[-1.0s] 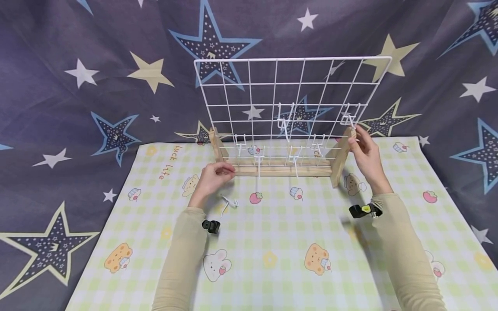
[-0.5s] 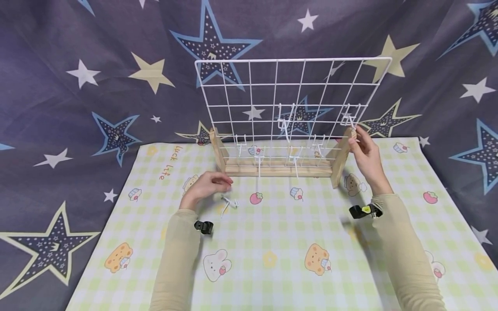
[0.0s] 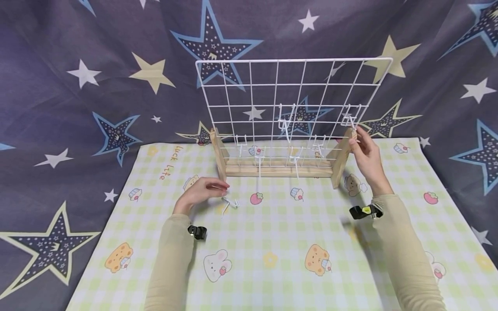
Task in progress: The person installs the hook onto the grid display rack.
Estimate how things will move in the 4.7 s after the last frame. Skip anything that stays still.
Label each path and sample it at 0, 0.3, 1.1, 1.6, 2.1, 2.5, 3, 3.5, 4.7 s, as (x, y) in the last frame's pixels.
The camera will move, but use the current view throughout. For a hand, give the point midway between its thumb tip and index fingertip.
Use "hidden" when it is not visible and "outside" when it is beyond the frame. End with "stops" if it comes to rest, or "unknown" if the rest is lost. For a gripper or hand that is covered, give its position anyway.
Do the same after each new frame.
white wire hook: (230, 203) (230, 203) (230, 202) (226, 201) (224, 200) (225, 198) (225, 196) (225, 188) (220, 164)
left hand: (221, 189) (219, 192) (218, 198) (217, 196) (214, 196) (217, 196) (218, 193) (217, 187) (210, 165)

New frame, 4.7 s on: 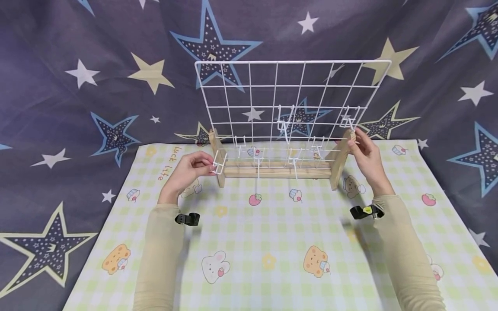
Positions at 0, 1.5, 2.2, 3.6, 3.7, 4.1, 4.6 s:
white wire hook: (219, 165) (212, 146) (210, 125) (216, 122) stops
left hand: (209, 165) (201, 147) (200, 127) (206, 124) (207, 126) (206, 134) (201, 143)

